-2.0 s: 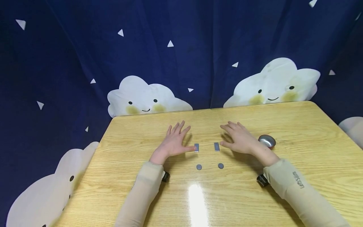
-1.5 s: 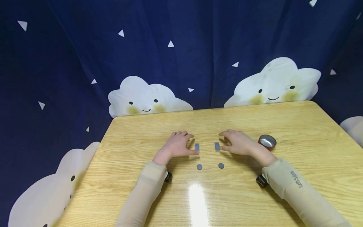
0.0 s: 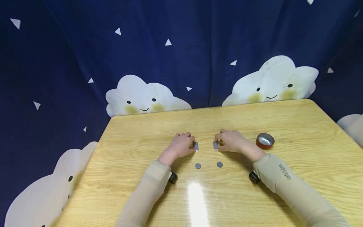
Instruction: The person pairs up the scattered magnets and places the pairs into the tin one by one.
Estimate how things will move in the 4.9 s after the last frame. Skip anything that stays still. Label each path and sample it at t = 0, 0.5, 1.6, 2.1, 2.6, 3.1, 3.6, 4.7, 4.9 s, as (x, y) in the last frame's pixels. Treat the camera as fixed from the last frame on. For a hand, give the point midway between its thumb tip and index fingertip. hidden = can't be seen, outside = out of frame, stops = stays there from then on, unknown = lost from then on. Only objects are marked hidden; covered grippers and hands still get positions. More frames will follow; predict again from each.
rectangular silver magnet: (216, 146) (215, 146) (212, 146) (211, 146) (209, 146) (208, 146) stops
right hand: (219, 146) (217, 146) (214, 146) (214, 146) (212, 146) (211, 146) stops

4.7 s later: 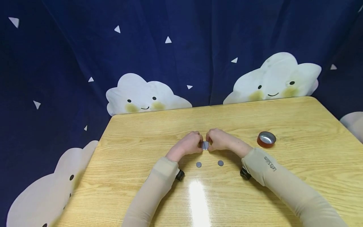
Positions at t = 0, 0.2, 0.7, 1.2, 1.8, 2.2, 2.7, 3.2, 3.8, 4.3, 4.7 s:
right hand: (210, 146) (210, 146) (210, 145) (212, 145) (220, 144) (224, 143) (231, 140) (239, 136) (248, 135) (257, 136) (262, 139)

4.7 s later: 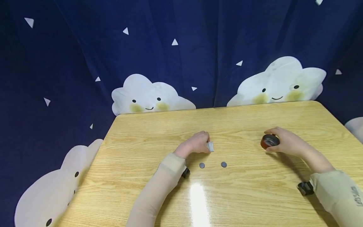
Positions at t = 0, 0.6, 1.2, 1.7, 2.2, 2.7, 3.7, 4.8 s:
rectangular silver magnet: (208, 146) (207, 146) (210, 146) (211, 144) (215, 143) (220, 145) (227, 145) (232, 146)
rectangular silver magnet: (211, 146) (211, 146) (213, 145) (215, 143) (219, 142) (223, 142) (230, 142) (235, 143)
round red metal tin: (270, 142) (269, 142) (263, 143) (259, 143) (258, 144) (256, 144) (250, 145) (249, 146)
left hand: (211, 148) (211, 147) (214, 143) (214, 139) (218, 139) (222, 139) (229, 140) (233, 141)
right hand: (266, 141) (268, 142) (262, 142) (258, 142) (258, 143) (256, 143) (250, 145) (248, 146)

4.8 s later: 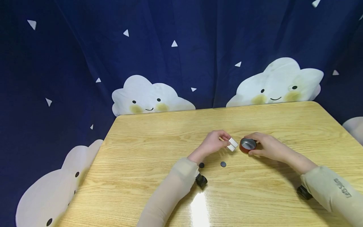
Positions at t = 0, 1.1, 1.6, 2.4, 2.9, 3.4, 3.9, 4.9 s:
rectangular silver magnet: (231, 146) (237, 144) (240, 145) (240, 145) (242, 146) (242, 146) (242, 146) hidden
rectangular silver magnet: (234, 143) (238, 140) (240, 141) (241, 142) (242, 141) (240, 142) (241, 143) hidden
left hand: (232, 141) (236, 139) (237, 141) (239, 141) (242, 142) (240, 142) (233, 143) (213, 145)
right hand: (247, 146) (247, 146) (246, 146) (247, 146) (246, 146) (246, 146) (245, 144) (233, 147)

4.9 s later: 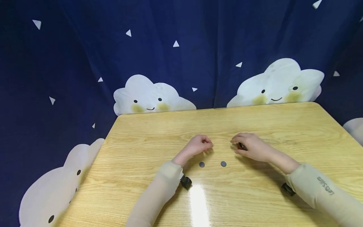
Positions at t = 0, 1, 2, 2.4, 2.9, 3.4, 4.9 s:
round gray magnet: (202, 165) (202, 165) (202, 165) (202, 164) (204, 164) (207, 163) (211, 162)
round gray magnet: (223, 164) (223, 164) (223, 164) (223, 164) (223, 163) (221, 163) (215, 162)
left hand: (214, 145) (210, 153) (207, 162) (206, 163) (205, 163) (208, 163) (212, 163)
right hand: (234, 146) (228, 155) (223, 161) (224, 164) (224, 165) (222, 164) (218, 164)

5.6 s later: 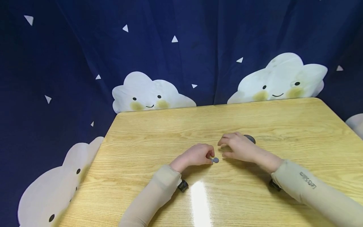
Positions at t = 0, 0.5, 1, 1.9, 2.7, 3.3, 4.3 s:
round gray magnet: (213, 160) (214, 159) (215, 160) (216, 161) (216, 161) (217, 160) (223, 153)
round gray magnet: (216, 160) (216, 160) (217, 161) (218, 162) (217, 162) (218, 161) (224, 155)
left hand: (214, 160) (218, 161) (218, 162) (218, 162) (217, 162) (219, 162) (225, 155)
right hand: (222, 151) (234, 141) (246, 139) (248, 143) stops

